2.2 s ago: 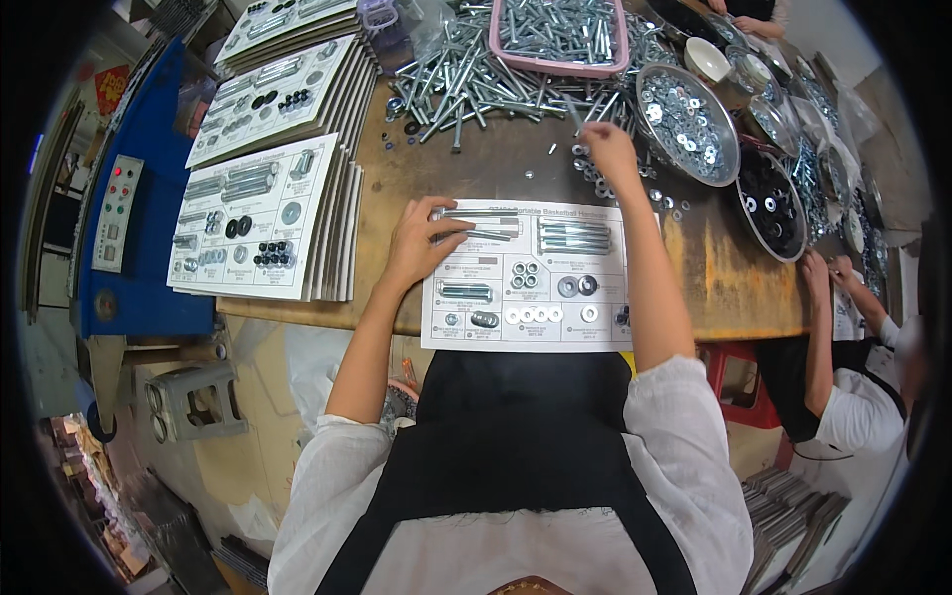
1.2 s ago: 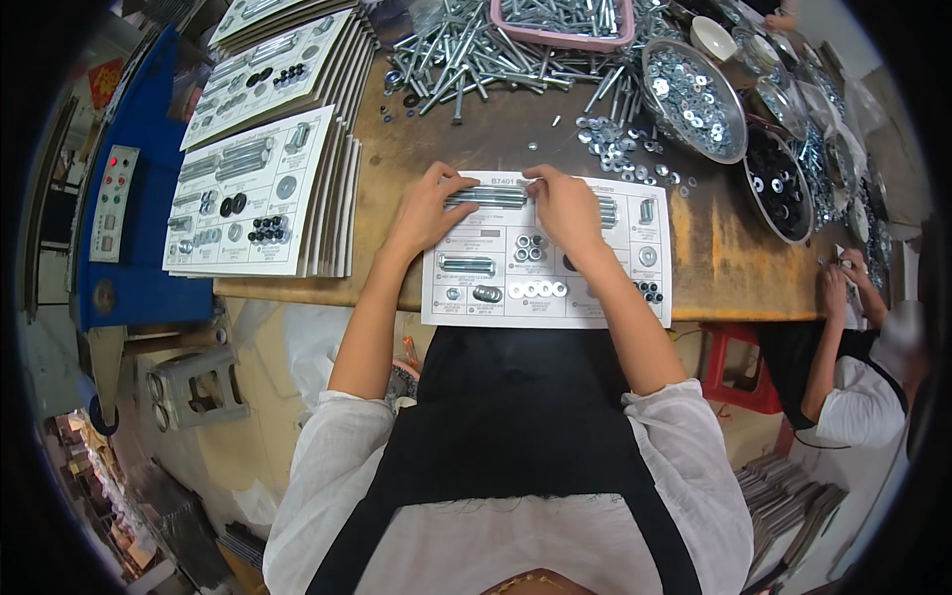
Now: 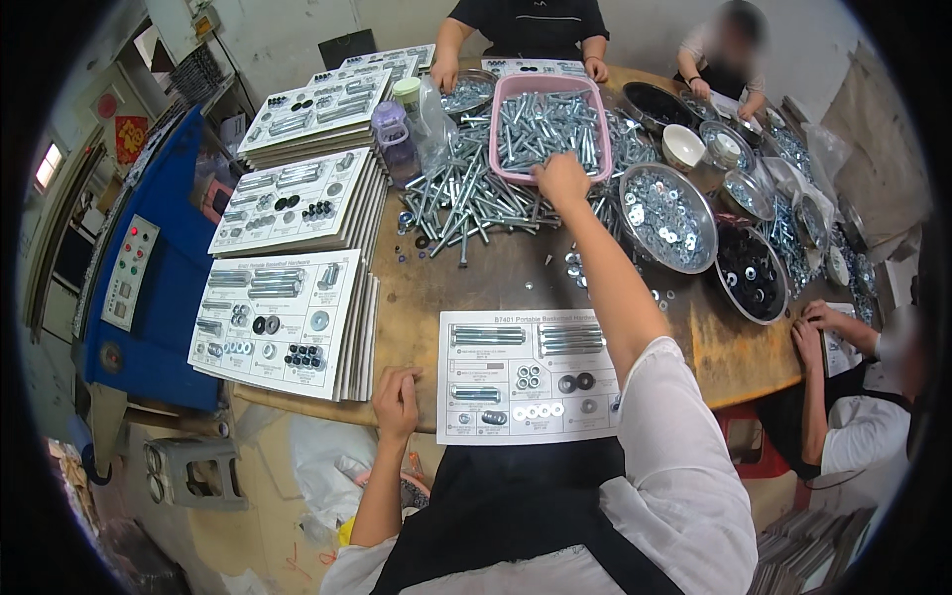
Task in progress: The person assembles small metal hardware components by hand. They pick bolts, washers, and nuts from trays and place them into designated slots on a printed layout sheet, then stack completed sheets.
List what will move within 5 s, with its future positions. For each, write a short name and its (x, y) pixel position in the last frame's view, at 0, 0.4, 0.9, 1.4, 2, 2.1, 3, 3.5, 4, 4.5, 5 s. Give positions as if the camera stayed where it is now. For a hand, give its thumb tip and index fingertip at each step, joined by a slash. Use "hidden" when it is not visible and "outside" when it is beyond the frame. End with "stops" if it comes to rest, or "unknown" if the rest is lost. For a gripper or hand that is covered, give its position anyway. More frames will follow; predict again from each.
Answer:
printed hardware layout sheet: (538, 376) (538, 376) (538, 376) (538, 376) (549, 378) (547, 377) (521, 356) (359, 246) (286, 198) stops
short silver bolt: hidden (495, 327) (476, 354) (477, 359) (237, 197) stops
left hand: (408, 376)/(416, 371) (436, 343)/(463, 345) (482, 363)/(482, 354) (482, 365)/(482, 354) (425, 415)/(424, 404) (428, 419)/(428, 399) (375, 428)/(364, 376) (242, 306)/(245, 273) (202, 239)/(209, 220) (211, 241)/(217, 222) (227, 236)/(232, 223)
right hand: (536, 171)/(553, 170) (501, 327)/(509, 308) (592, 333)/(586, 326) (639, 346)/(634, 336) (661, 338)/(657, 336) (659, 339)/(657, 337) (680, 298)/(667, 281) (516, 183)/(508, 174) (363, 173)/(361, 166) (357, 176)/(358, 171) (427, 204)/(419, 200)

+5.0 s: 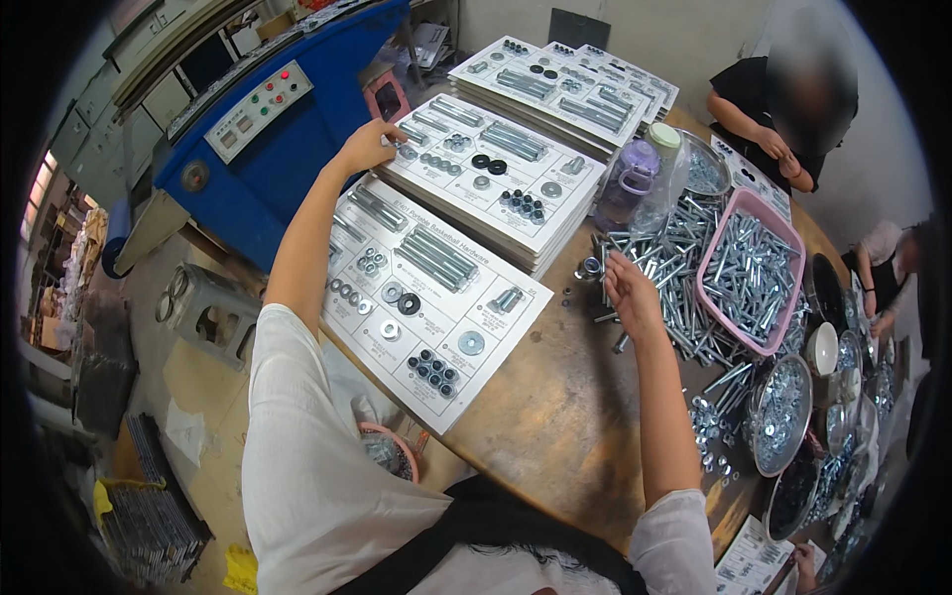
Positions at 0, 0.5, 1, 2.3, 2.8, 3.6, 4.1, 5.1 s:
printed hardware layout sheet: (753, 562) (753, 562) (753, 562) (681, 557) (624, 500) (616, 493) stops
left hand: (393, 151)/(406, 141) (387, 150)/(394, 137) (470, 299)/(491, 296) (600, 550)/(588, 556) (505, 479)/(494, 489) (529, 488)/(537, 479) (514, 444)/(519, 432) (480, 444)/(485, 436)
right hand: (620, 266)/(613, 253) (657, 345)/(653, 330) (740, 499)/(743, 489) (652, 577)/(653, 567) (577, 536)/(561, 527) (596, 547)/(584, 538) (701, 542)/(708, 530) (693, 522)/(693, 512)

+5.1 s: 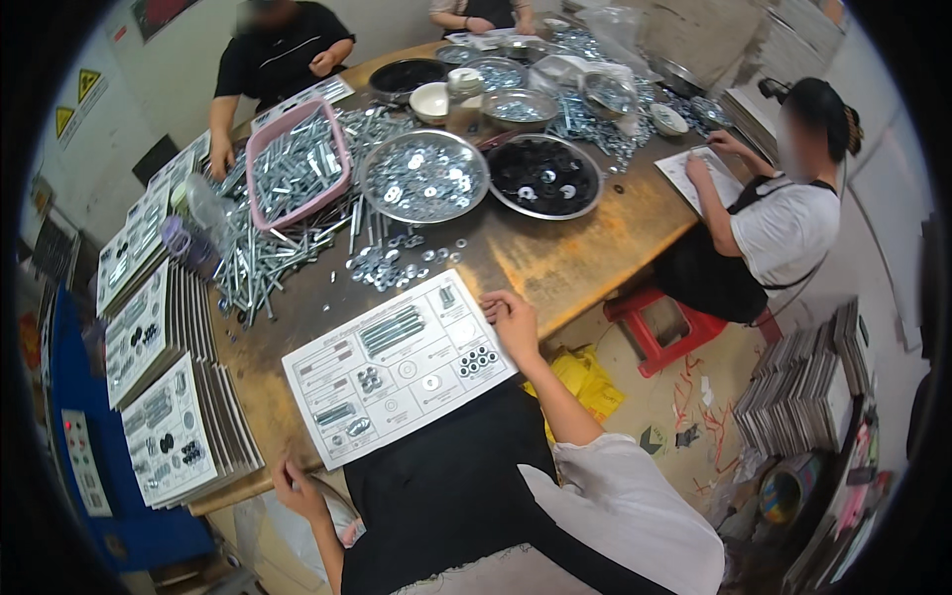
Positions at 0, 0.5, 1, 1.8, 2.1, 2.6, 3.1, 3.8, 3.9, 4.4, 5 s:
long silver bolts: hidden hidden hidden hidden hidden hidden hidden (270, 295) (274, 294) (321, 345) (328, 362)
long silver bolt: hidden hidden hidden hidden hidden hidden hidden hidden hidden (341, 260) (325, 350)
left hand: (289, 462)/(287, 455) (358, 518)/(360, 518) (366, 488)/(368, 490) (365, 451)/(367, 454) (352, 466)/(354, 469) (365, 500)/(370, 507) (259, 282)/(254, 286) (278, 304)/(269, 309) (284, 307)/(274, 311) (305, 364)/(302, 353) (315, 377)/(300, 362)
right hand: (499, 302)/(485, 299) (493, 305)/(479, 301) (510, 282)/(496, 279) (515, 313)/(506, 316) (507, 297)/(499, 301) (513, 285)/(504, 288) (517, 288)/(508, 292) (512, 287)/(503, 288) (477, 282)/(466, 281) (339, 247)/(335, 236) (356, 336)/(352, 330)

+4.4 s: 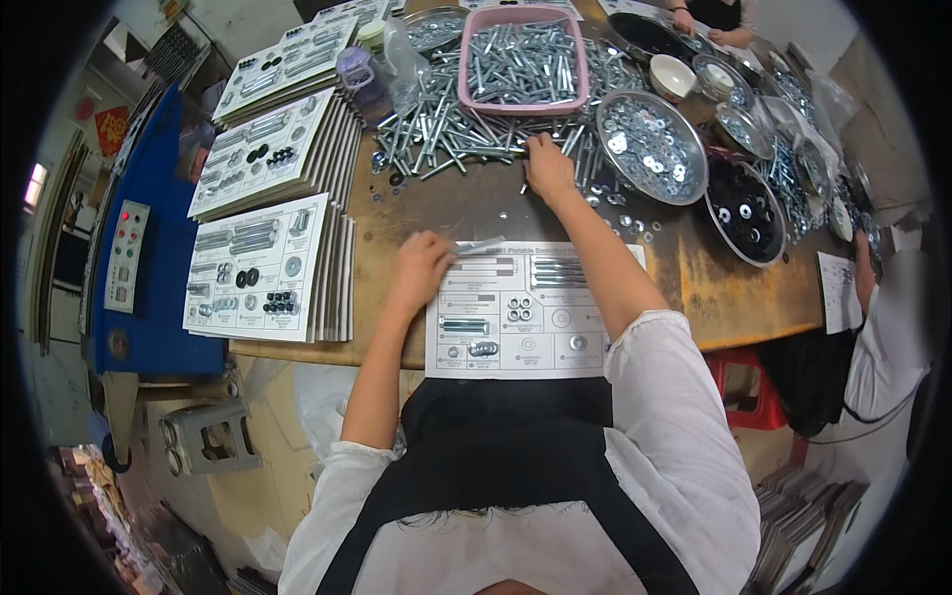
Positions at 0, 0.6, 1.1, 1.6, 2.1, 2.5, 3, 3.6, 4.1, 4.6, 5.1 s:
long silver bolts: (476, 247) (476, 268) stops
long silver bolt: (527, 173) (481, 256) stops
short silver bolt: hidden hidden hidden hidden hidden hidden (542, 82) (458, 295) (463, 298) stops
left hand: (450, 258)/(452, 246) (457, 276)/(447, 254) (461, 276)/(466, 256) (450, 272)/(444, 246) (413, 304)/(414, 292) (416, 307)/(424, 307) (417, 302)/(425, 305) (424, 296)/(427, 289) (447, 303)/(446, 290) (422, 287)/(427, 280) (411, 280)/(415, 272)
right hand: (531, 160)/(531, 147) (522, 258)/(522, 250) (521, 253)/(520, 252) (529, 239)/(523, 235) (559, 88)/(561, 88) (542, 91)/(557, 91) (541, 81)/(543, 84) (476, 300)/(474, 289) (493, 299)/(492, 293) (566, 256)/(560, 249) (664, 272)/(661, 258)

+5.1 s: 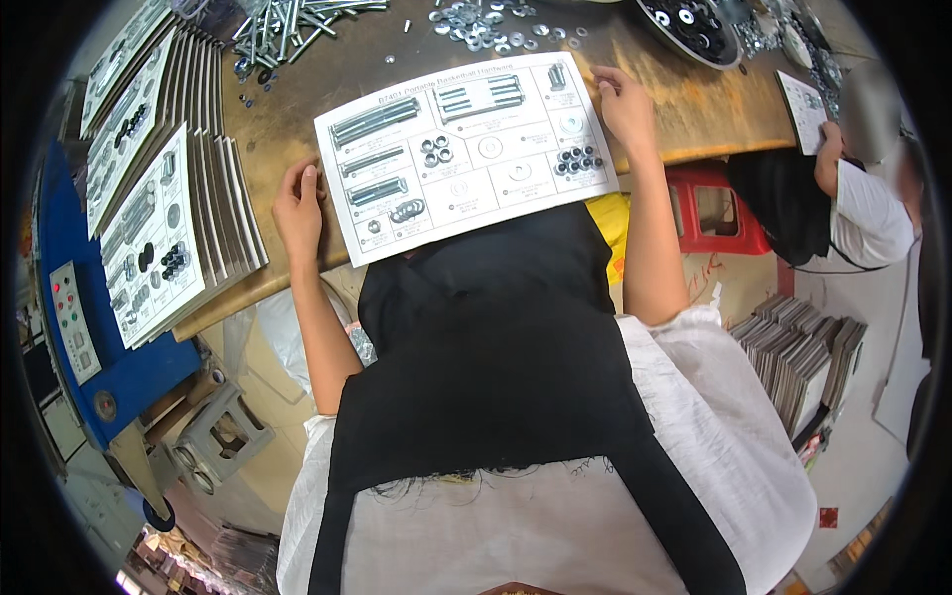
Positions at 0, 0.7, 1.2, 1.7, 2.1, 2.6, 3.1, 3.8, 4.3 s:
black washers: hidden hidden hidden (674, 11) (646, 46) (481, 146) (465, 145) (507, 221) (490, 186)
left hand: (311, 169)/(315, 161) (308, 173)/(307, 160) (303, 173)/(305, 163) (302, 170)/(304, 161) (286, 166)/(283, 148) (517, 124)/(514, 112) (498, 160)/(484, 138) (518, 240)/(530, 193) (493, 207)/(489, 152)
right hand: (606, 83)/(599, 70) (676, 28)/(671, 15) (639, 13)/(651, 6) (693, 4)/(686, 3) (665, 27)/(661, 17) (506, 115)/(485, 106) (492, 114)/(465, 104) (534, 249)/(509, 216) (536, 205)/(509, 171)

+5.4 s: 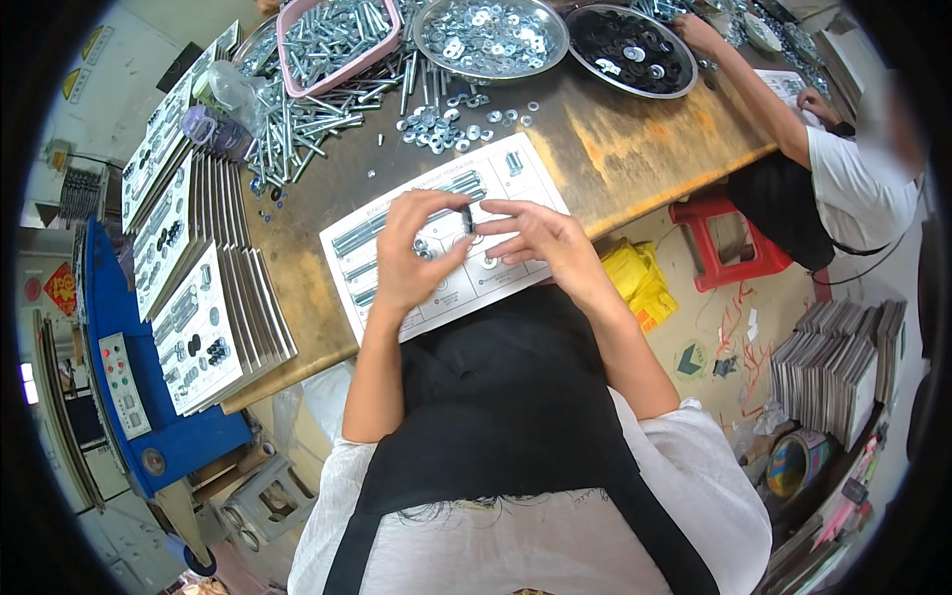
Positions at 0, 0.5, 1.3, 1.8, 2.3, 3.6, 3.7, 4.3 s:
black washers: (467, 219) (459, 243) stops
handful of silver washers: hidden hidden hidden hidden (502, 44) (528, 43) (546, 46) (675, 112)
left hand: (462, 239)/(459, 201) (452, 254)/(453, 235) (327, 311)/(326, 300) (320, 326)/(325, 321) stops
right hand: (518, 217)/(489, 210) (517, 209)/(497, 208) (474, 49)/(498, 57) (456, 65)/(478, 74) (499, 28)/(489, 24) (530, 24)/(530, 19) (551, 25)/(555, 24) (687, 87)/(693, 89)

